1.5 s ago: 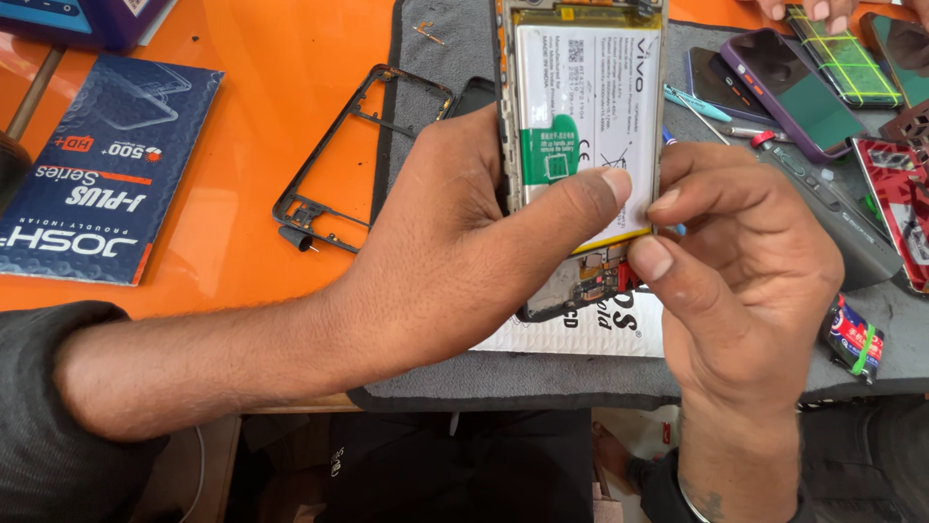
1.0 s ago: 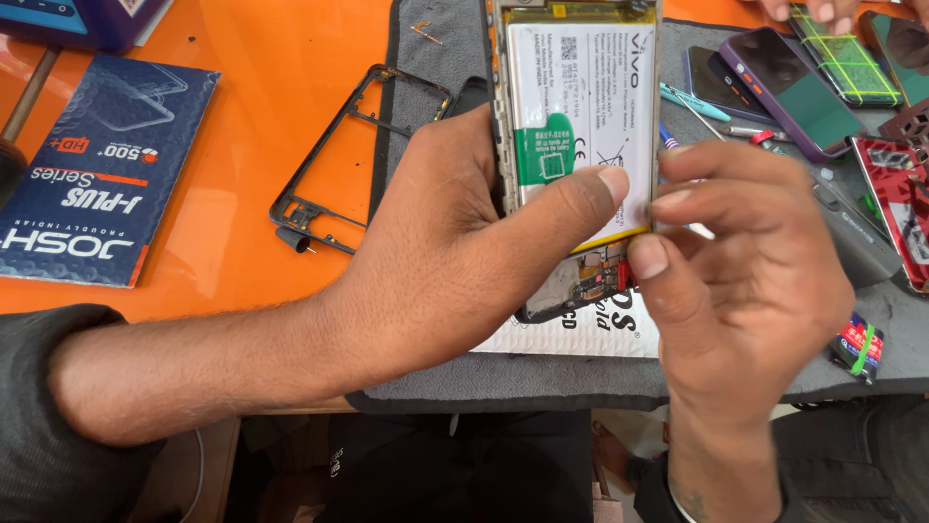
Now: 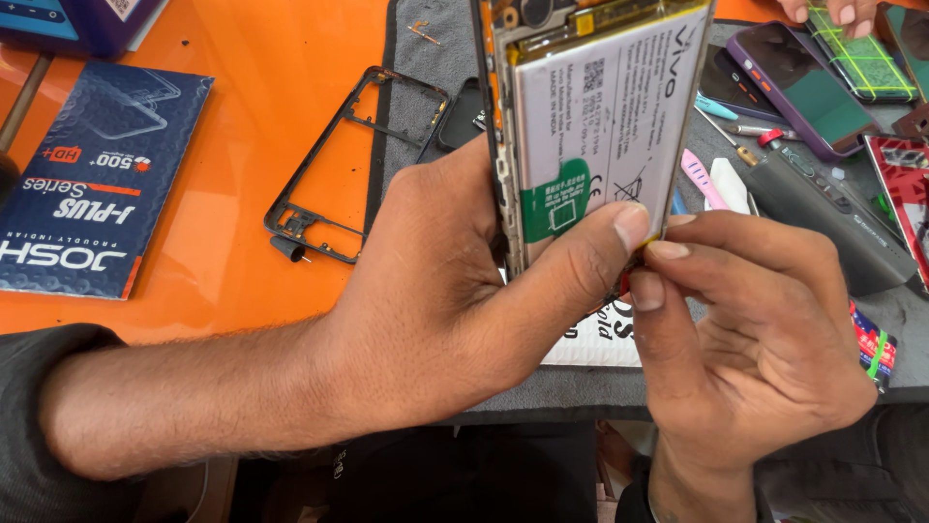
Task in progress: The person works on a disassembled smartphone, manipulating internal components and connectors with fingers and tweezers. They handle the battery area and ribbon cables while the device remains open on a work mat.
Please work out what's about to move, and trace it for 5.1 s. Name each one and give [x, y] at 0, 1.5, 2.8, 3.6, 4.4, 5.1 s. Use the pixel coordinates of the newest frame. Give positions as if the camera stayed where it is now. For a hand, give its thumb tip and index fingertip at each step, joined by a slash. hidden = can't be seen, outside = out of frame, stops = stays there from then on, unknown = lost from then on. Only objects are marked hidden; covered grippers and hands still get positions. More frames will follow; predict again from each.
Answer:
opened Vivo smartphone with exposed battery: [598, 105] [593, 109] [596, 109] [597, 106] [617, 116] [590, 109]
left hand: [624, 226]/[619, 208] [621, 233]/[614, 210] [622, 231]/[625, 202] [620, 219]/[610, 201] [646, 267]/[632, 186] [622, 269]/[624, 205]
right hand: [646, 261]/[673, 256] [647, 266]/[679, 257] [647, 266]/[676, 259] [656, 260]/[686, 226] [665, 264]/[758, 231] [666, 262]/[734, 228]

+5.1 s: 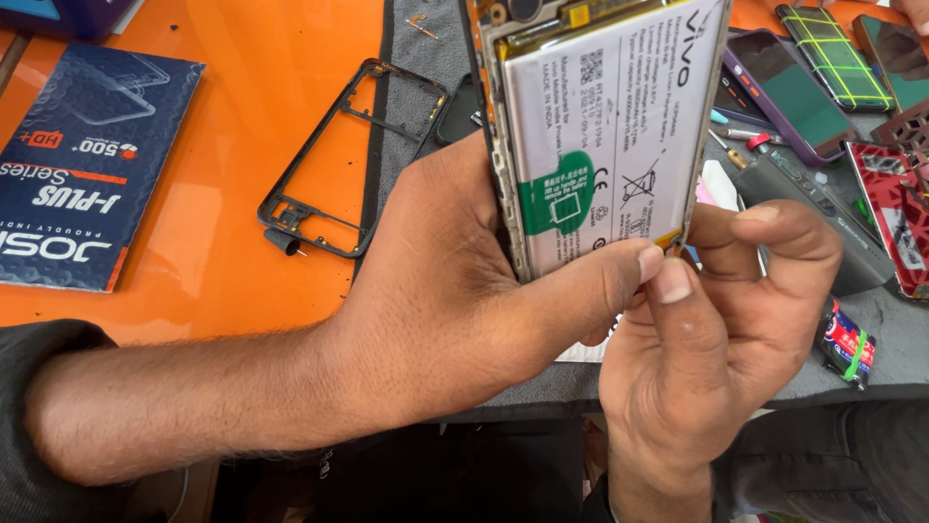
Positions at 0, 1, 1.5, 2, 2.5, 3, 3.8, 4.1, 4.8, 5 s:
opened Vivo smartphone with exposed battery: [604, 102] [625, 114] [621, 114] [599, 108] [598, 115] [617, 141] [625, 149] [623, 148] [629, 150] [627, 155]
left hand: [639, 270]/[639, 203] [647, 272]/[640, 190] [661, 273]/[655, 191] [663, 295]/[655, 196] [616, 288]/[615, 205] [627, 290]/[620, 229] [630, 289]/[623, 227] [630, 289]/[623, 227] [634, 291]/[627, 227] [638, 292]/[631, 234]
right hand: [671, 261]/[741, 228] [687, 271]/[734, 229] [678, 269]/[733, 237] [672, 281]/[718, 260] [700, 267]/[701, 246] [695, 265]/[697, 241] [683, 268]/[693, 255] [686, 266]/[695, 262] [692, 277]/[699, 266] [687, 273]/[700, 259]

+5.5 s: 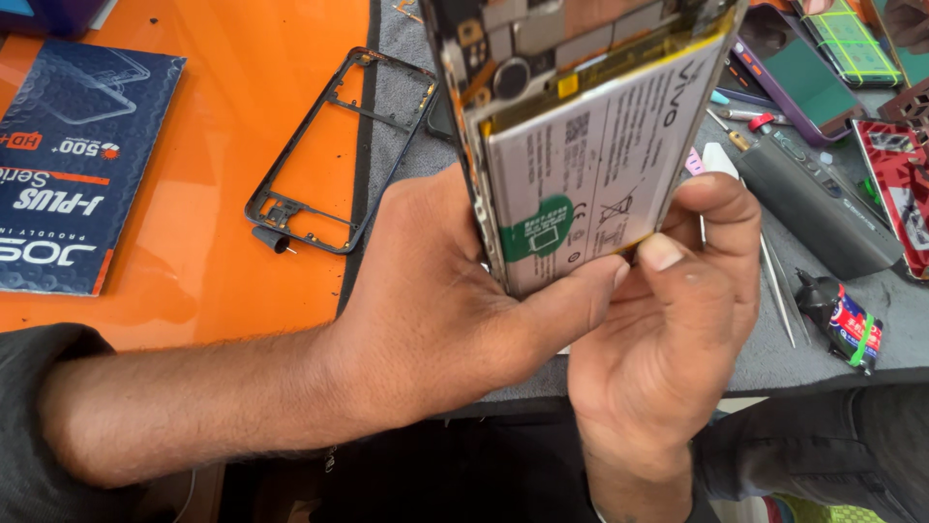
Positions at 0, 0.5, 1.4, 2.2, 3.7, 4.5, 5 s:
opened Vivo smartphone with exposed battery: [589, 135] [551, 112] [563, 116] [568, 119] [517, 152] [526, 155] [528, 170]
metal tweezers: [771, 272] hidden hidden hidden [845, 301] [763, 352] [776, 341]
left hand: [606, 279]/[599, 206] [590, 262]/[600, 193] [591, 261]/[600, 186] [594, 263]/[603, 185] [557, 253]/[572, 199] [570, 247]/[587, 193] [563, 265]/[556, 192]
right hand: [669, 249]/[681, 211] [654, 252]/[679, 176] [653, 243]/[690, 145] [653, 264]/[696, 153] [812, 302]/[816, 274] [691, 323]/[710, 265] [717, 319]/[749, 279]

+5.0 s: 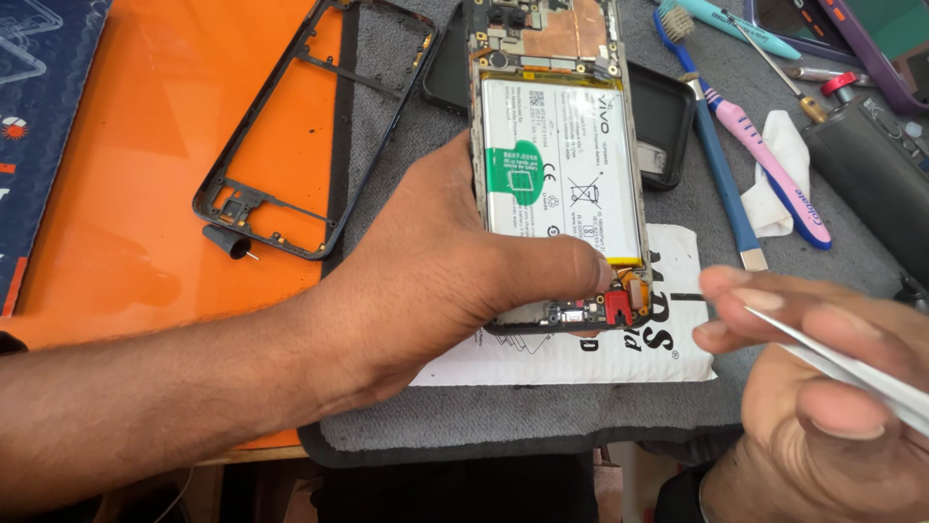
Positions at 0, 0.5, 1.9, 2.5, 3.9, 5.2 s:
opened Vivo smartphone with exposed battery: [555, 151] [556, 154] [557, 167] [546, 172] [534, 167] [527, 163]
metal tweezers: [856, 372] [809, 349] [696, 270] stops
left hand: [596, 276]/[586, 178] [588, 281]/[587, 182] [579, 278]/[581, 196] [575, 280]/[577, 196] [561, 273]/[562, 190] [565, 277]/[551, 190]
right hand: [779, 339]/[825, 291] [736, 332]/[801, 310] [660, 314]/[631, 297] [657, 295]/[609, 277] [672, 293]/[618, 277] [644, 285]/[603, 278]

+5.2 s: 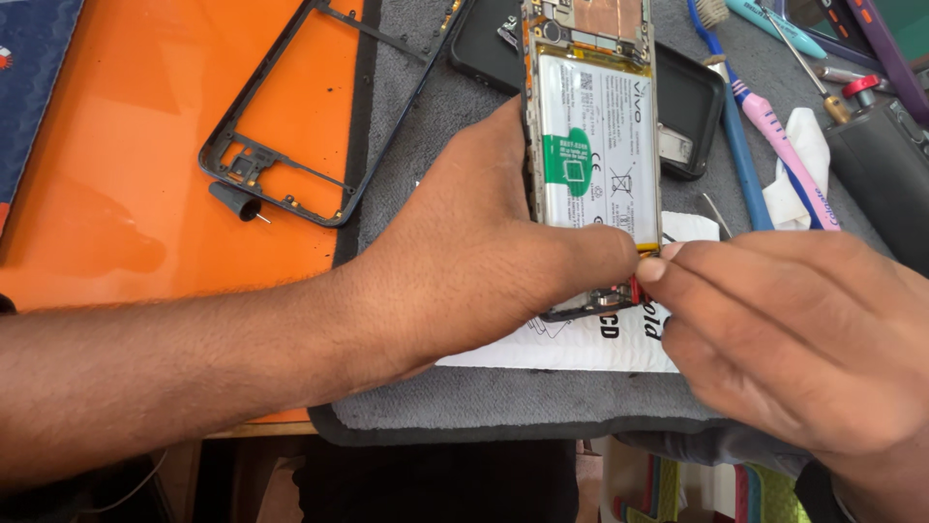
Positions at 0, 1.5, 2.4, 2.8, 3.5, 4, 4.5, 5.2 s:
opened Vivo smartphone with exposed battery: [592, 134] [587, 126] [615, 136] [617, 133] [611, 131] [617, 134] stops
left hand: [624, 259]/[608, 167] [629, 240]/[622, 153] [656, 226]/[666, 159] [659, 239]/[673, 151] [668, 225]/[668, 151] [659, 225]/[682, 154] [667, 236]/[677, 140] [672, 244]/[667, 141]
right hand: [692, 275]/[657, 263] [689, 262]/[672, 245] [653, 324]/[712, 260] [662, 333]/[707, 277] [654, 324]/[707, 264] [668, 341]/[749, 244] [679, 346]/[708, 278] [680, 347]/[697, 285]

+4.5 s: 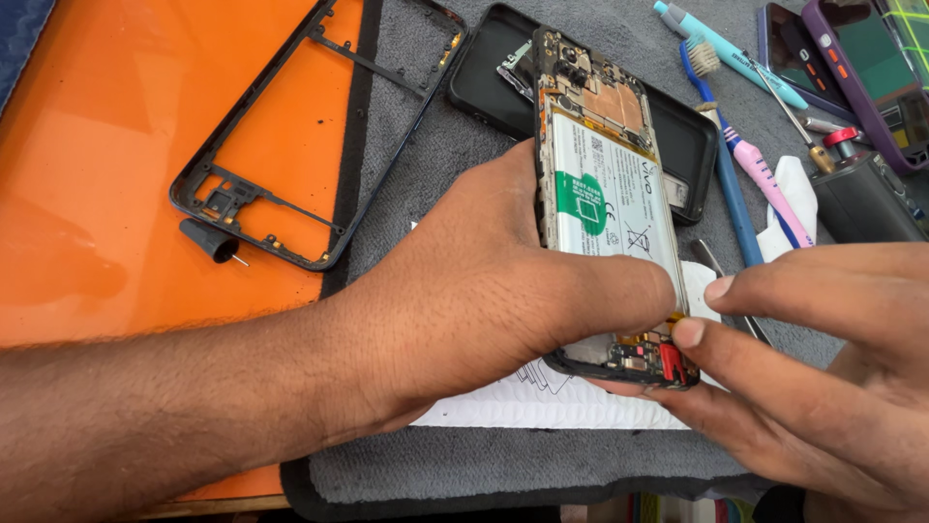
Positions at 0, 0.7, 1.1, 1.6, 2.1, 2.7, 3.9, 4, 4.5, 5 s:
left hand: [662, 297]/[660, 203] [666, 305]/[650, 202] [671, 315]/[661, 213] [660, 313]/[652, 212] [661, 324]/[651, 212] [655, 324]/[641, 216] [640, 317]/[639, 229] [640, 315]/[638, 227] [635, 333]/[633, 196] [632, 336]/[632, 168]
right hand: [659, 396]/[689, 332] [660, 398]/[680, 340] [655, 392]/[699, 333] [647, 389]/[706, 330] [650, 404]/[689, 338] [641, 397]/[693, 340] [645, 387]/[675, 349] [642, 386]/[675, 351] [782, 350]/[788, 313] [619, 338]/[656, 294]

